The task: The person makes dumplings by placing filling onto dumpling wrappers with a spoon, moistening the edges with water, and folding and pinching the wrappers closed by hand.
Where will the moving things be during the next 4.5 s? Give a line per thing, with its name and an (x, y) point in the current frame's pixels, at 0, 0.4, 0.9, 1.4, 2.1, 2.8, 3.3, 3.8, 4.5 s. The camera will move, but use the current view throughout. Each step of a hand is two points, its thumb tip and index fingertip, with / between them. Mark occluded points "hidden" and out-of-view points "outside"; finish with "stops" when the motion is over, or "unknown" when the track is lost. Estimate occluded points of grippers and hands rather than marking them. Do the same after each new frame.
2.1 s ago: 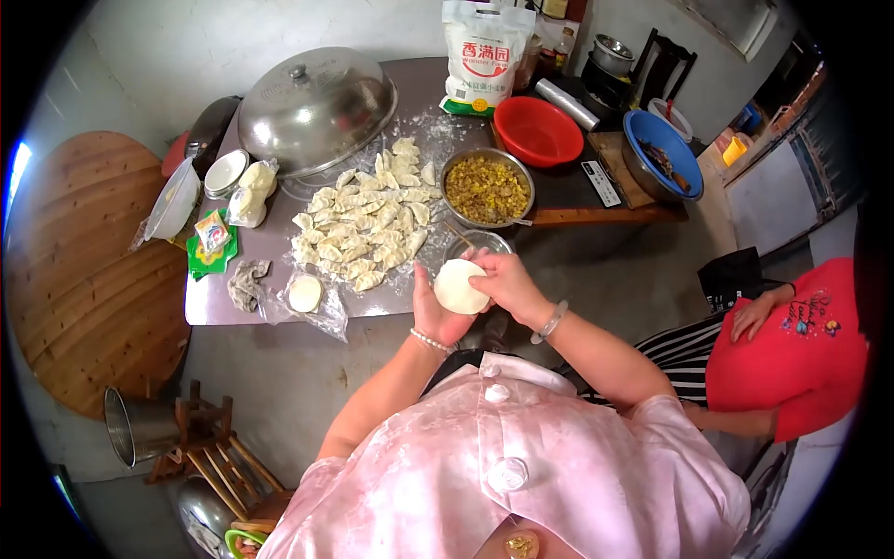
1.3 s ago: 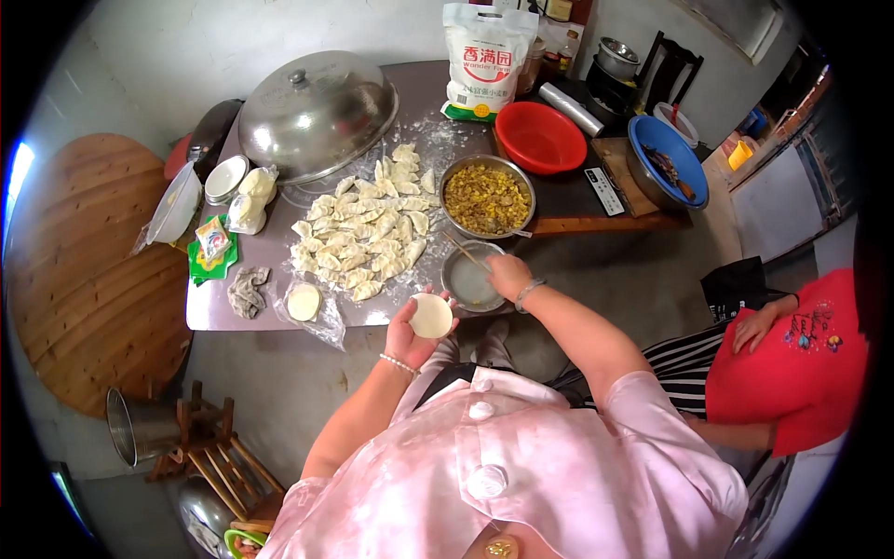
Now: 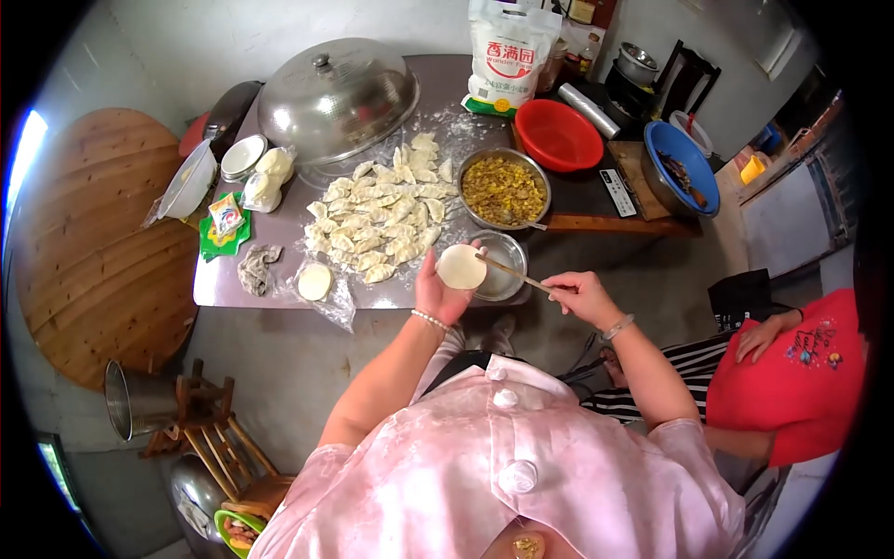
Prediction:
round dumpling wrapper: (461, 267) (460, 258) (450, 261) (451, 271) (466, 270) (455, 259) (448, 262) (443, 271) (454, 274)
wooden chopstick: (518, 275) (506, 285) (525, 258) (515, 266) (497, 272) (480, 285) (515, 271) (485, 247) (493, 256)
left hand: (431, 248)/(466, 241) (427, 241)/(466, 232) (416, 243)/(458, 234) (417, 252)/(457, 243) (431, 246)/(473, 239) (414, 241)/(461, 228) (407, 244)/(452, 232) (404, 251)/(449, 241) (415, 253)/(460, 245)
right hand: (554, 292)/(545, 284) (546, 303)/(538, 293) (558, 282)/(552, 273) (542, 279)/(536, 274) (530, 294)/(525, 285) (528, 305)/(519, 292) (541, 289)/(533, 276) (508, 259)/(504, 253) (543, 227)/(556, 214)

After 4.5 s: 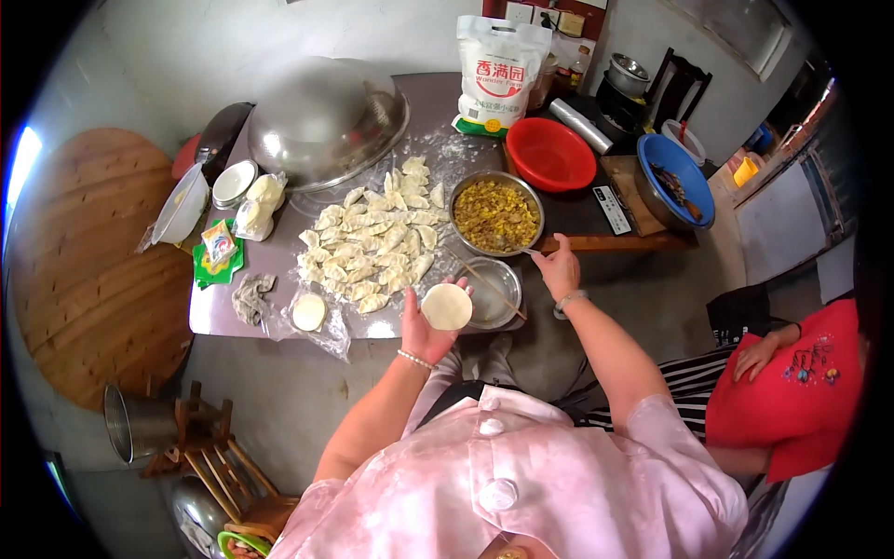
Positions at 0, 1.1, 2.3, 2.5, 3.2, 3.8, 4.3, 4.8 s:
metal spoon: (525, 249) (515, 248) (512, 239) (485, 266) (467, 296) (515, 247) (513, 249) (519, 259)
right hand: (536, 254)/(550, 240) (534, 238)/(527, 242) (534, 239)/(527, 240) (519, 259)/(511, 263) (502, 313)/(486, 300) (535, 247)/(528, 249) (519, 246)/(522, 248) (514, 307)/(499, 299)

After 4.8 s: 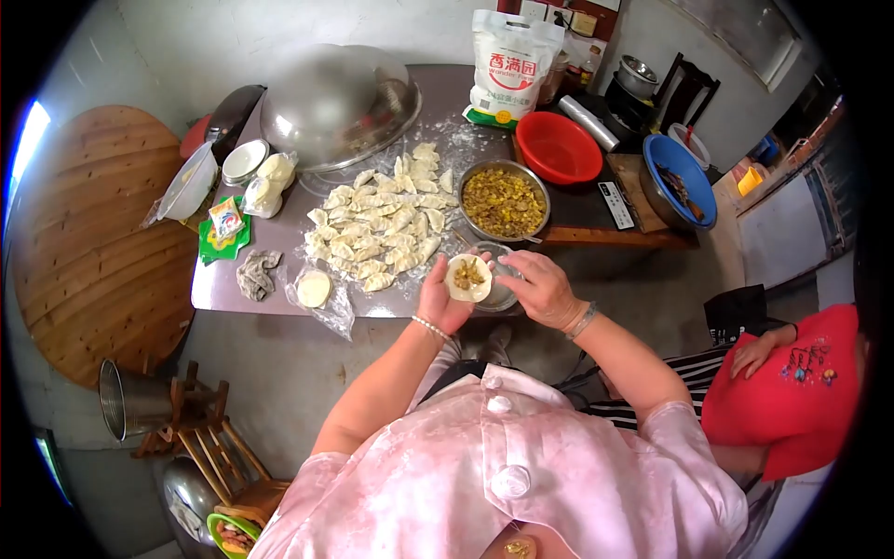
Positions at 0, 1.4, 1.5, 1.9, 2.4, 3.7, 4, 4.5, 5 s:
round dumpling wrapper: (468, 278) (479, 284) (482, 285) (489, 291) (491, 295) (500, 287) (499, 284) stops
left hand: (442, 255)/(476, 249) (483, 290)/(498, 275) (491, 299)/(502, 279) (500, 303)/(511, 289) (495, 295)/(512, 289) (486, 286)/(485, 283) (493, 301)/(483, 285) (487, 290)/(481, 284) (488, 288)/(483, 273)
right hand: (521, 284)/(507, 275) (504, 280)/(507, 276) (504, 279)/(508, 276) (504, 277)/(510, 276) (503, 288)/(499, 276) (511, 272)/(511, 271) (511, 271)/(512, 270) (507, 270)/(508, 271) (502, 272)/(503, 273)

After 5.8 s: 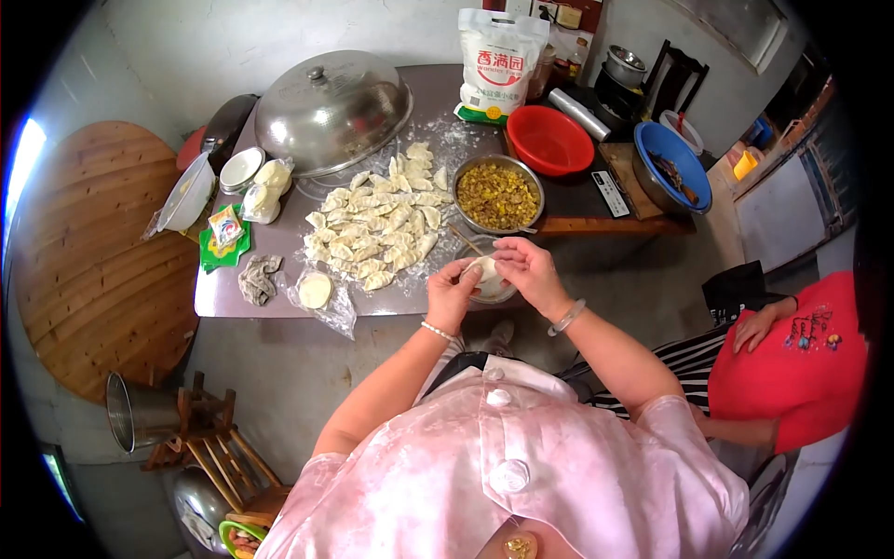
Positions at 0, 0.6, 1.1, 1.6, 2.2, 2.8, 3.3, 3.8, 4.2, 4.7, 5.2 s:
round dumpling wrapper: (485, 271) (484, 275) (486, 273) (487, 278) (493, 280) (501, 281) stops
left hand: (478, 269)/(480, 260) (487, 271)/(486, 260) (488, 270)/(488, 266) (494, 278)/(494, 272) (489, 273)/(489, 274) (496, 281)/(496, 275) (493, 278)/(491, 275) (497, 285)/(498, 277) (497, 281)/(496, 268) (495, 280)/(493, 271) (499, 283)/(495, 278)
right hand: (498, 264)/(496, 249) (497, 271)/(497, 267) (498, 270)/(499, 270) (502, 271)/(503, 267) (505, 276)/(507, 272) (510, 275)/(513, 271) (506, 277)/(509, 272) (505, 281)/(508, 275) (505, 278)/(507, 268) (508, 277)/(510, 274) (505, 282)/(509, 277)

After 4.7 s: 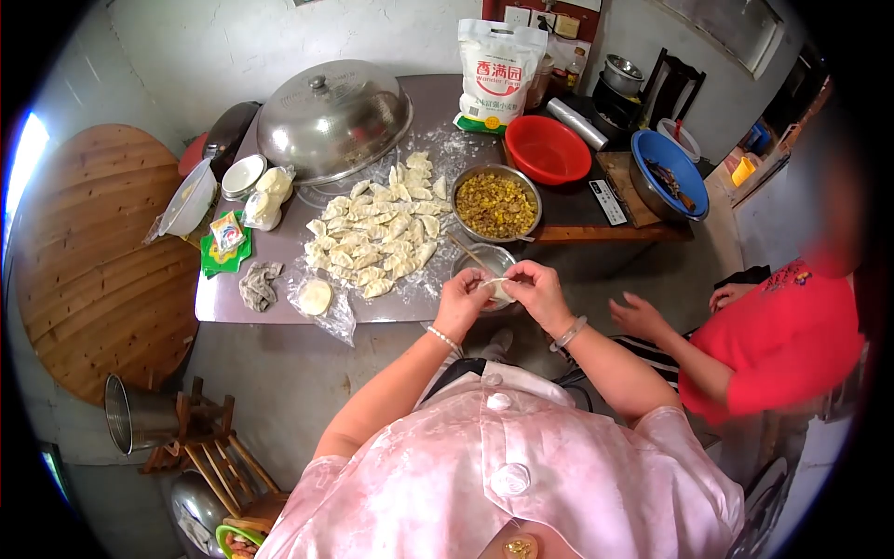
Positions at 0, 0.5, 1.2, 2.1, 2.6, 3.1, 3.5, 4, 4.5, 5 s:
round dumpling wrapper: (497, 289) (500, 290) (497, 284) (499, 292) (500, 294) (495, 289) (497, 284) (502, 267) (491, 270) (477, 291)
left hand: (492, 287)/(490, 278) (496, 290)/(492, 285) (489, 287)/(485, 270) (489, 284)/(487, 283) (487, 288)/(485, 287) (484, 289)/(483, 283) (479, 286)/(478, 283) (491, 290)/(490, 288) (503, 295)/(502, 293) (474, 298)/(473, 282)
right hand: (505, 284)/(507, 281) (502, 289)/(506, 285) (503, 283)/(503, 277) (499, 288)/(499, 281) (497, 287)/(499, 282) (492, 289)/(493, 275) (496, 296)/(491, 279) (497, 274)/(497, 264) (488, 278)/(489, 264) (481, 304)/(475, 286)

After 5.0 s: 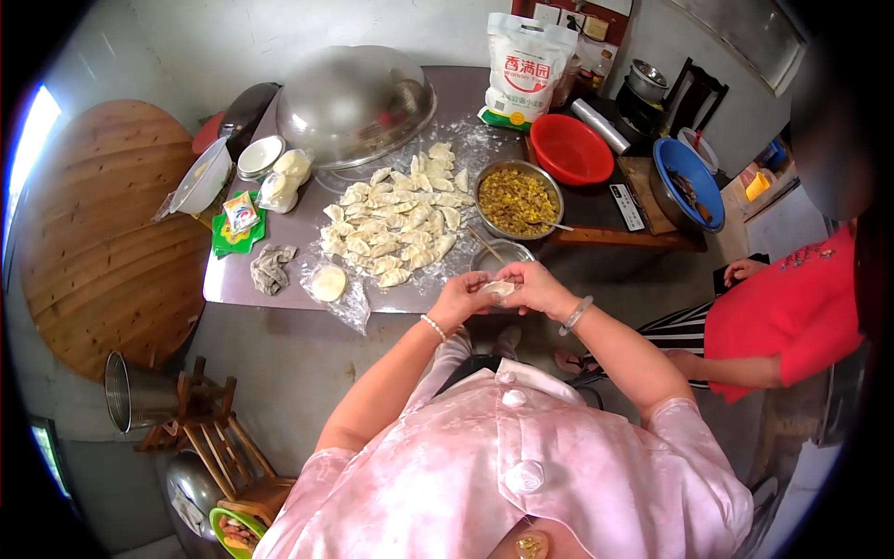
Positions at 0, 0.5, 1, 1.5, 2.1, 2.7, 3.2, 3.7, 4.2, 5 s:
round dumpling wrapper: (497, 288) (400, 262) (393, 277) stops
round dumpling wrapper: (328, 282) (328, 282) (328, 282) (328, 282) (333, 273) (330, 274) (330, 279) (324, 269) (462, 283) (516, 264)
left hand: (496, 295)/(495, 278) (409, 257)/(414, 260) (435, 324)/(441, 326) (347, 286)/(342, 281) (340, 294)/(333, 284) (336, 290)/(332, 286) (323, 277)/(319, 278) (309, 264)/(311, 266) (446, 270)/(448, 267) (456, 239)/(466, 247)
right hand: (503, 301)/(497, 282) (518, 300)/(513, 289) (531, 297)/(526, 288) (525, 296)/(527, 300) (510, 303)/(500, 283) (566, 269)/(567, 247) (558, 285)/(556, 271) (548, 250)/(552, 237) (482, 286)/(477, 263) (510, 262)/(507, 257)

